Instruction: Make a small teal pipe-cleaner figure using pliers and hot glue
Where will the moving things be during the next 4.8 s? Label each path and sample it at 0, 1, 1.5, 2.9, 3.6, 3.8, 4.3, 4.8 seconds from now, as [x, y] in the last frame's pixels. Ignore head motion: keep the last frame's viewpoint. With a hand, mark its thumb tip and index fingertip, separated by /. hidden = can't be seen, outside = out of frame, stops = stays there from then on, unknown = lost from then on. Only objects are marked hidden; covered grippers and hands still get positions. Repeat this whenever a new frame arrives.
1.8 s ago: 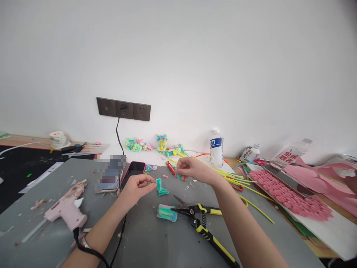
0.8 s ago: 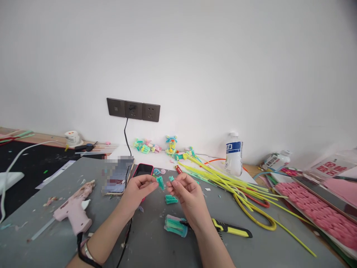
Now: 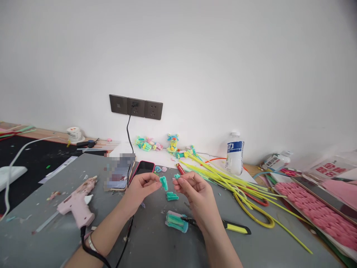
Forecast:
folded teal pipe-cleaner piece: [164, 183] [166, 195] [167, 194] [167, 191] [168, 194] [167, 194] [168, 196] [167, 192]
small teal pipe-cleaner loop: [177, 176] [175, 179] [176, 181] [175, 186] [176, 184] [176, 182] [177, 181] [178, 185]
left hand: [163, 181]/[159, 185] [164, 192]/[162, 196] [165, 192]/[163, 195] [166, 190]/[162, 195] [166, 193]/[163, 196] [166, 192]/[162, 195] [167, 194]/[163, 197] [166, 189]/[162, 194]
right hand: [178, 177]/[180, 181] [178, 182]/[176, 182] [176, 181]/[177, 183] [176, 187]/[180, 183] [174, 182]/[180, 180] [174, 181]/[178, 185] [177, 182]/[176, 183] [178, 182]/[180, 187]

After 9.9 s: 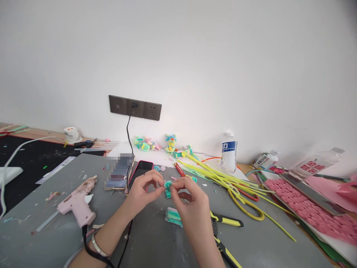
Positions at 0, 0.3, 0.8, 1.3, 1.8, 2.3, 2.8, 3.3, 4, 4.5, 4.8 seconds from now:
right hand: [172, 186]/[172, 193] [172, 186]/[169, 190] [172, 188]/[169, 190] [172, 188]/[170, 189] [172, 186]/[170, 187] [174, 184]/[177, 179] [172, 187]/[171, 185] [174, 188]/[173, 188] [174, 190]/[174, 186] [176, 191]/[174, 193] [176, 191]/[174, 193]

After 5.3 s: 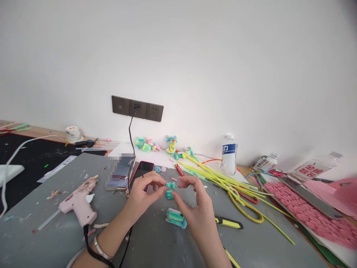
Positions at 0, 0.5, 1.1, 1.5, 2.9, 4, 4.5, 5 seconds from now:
folded teal pipe-cleaner piece: [170, 185] [168, 177] [169, 179] hidden [164, 175] [163, 175] [161, 172] [168, 181]
pink hot glue gun: [79, 200] [79, 200] [76, 196] [171, 179] [192, 204] hidden [209, 206] [95, 171]
left hand: [165, 185]/[166, 187] [162, 178]/[160, 178] [163, 179]/[162, 179] [161, 176]/[160, 177] [160, 178]/[161, 179] [159, 177]/[159, 178] [157, 174]/[155, 174] [165, 180]/[163, 182]
right hand: [178, 190]/[180, 183] [80, 235]/[82, 215] [79, 218]/[88, 191] [168, 190]/[156, 190] [192, 213]/[179, 221] unknown

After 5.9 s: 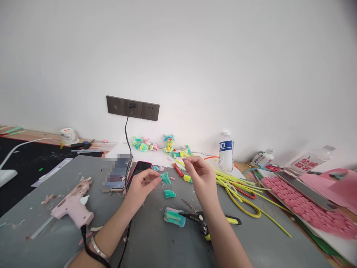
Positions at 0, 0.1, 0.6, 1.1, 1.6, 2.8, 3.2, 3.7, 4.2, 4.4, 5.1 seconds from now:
right hand: [182, 161]/[181, 165] [180, 163]/[180, 166] [175, 166]/[179, 176] [171, 174]/[171, 175] [170, 175]/[169, 177] [173, 172]/[170, 176] [167, 176]/[168, 177] [166, 178]/[165, 175] [166, 181]/[162, 173] [165, 182]/[162, 174] [164, 185]/[161, 175]

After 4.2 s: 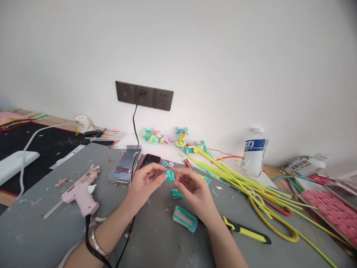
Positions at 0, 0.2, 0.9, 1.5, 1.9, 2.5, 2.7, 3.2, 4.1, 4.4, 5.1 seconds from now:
right hand: [174, 181]/[170, 171] [174, 182]/[170, 172] [172, 185]/[169, 174] [171, 188]/[168, 175] [170, 188]/[168, 176] [169, 187]/[168, 176] [169, 187]/[168, 177] [170, 187]/[168, 177] [172, 184]/[170, 174] stops

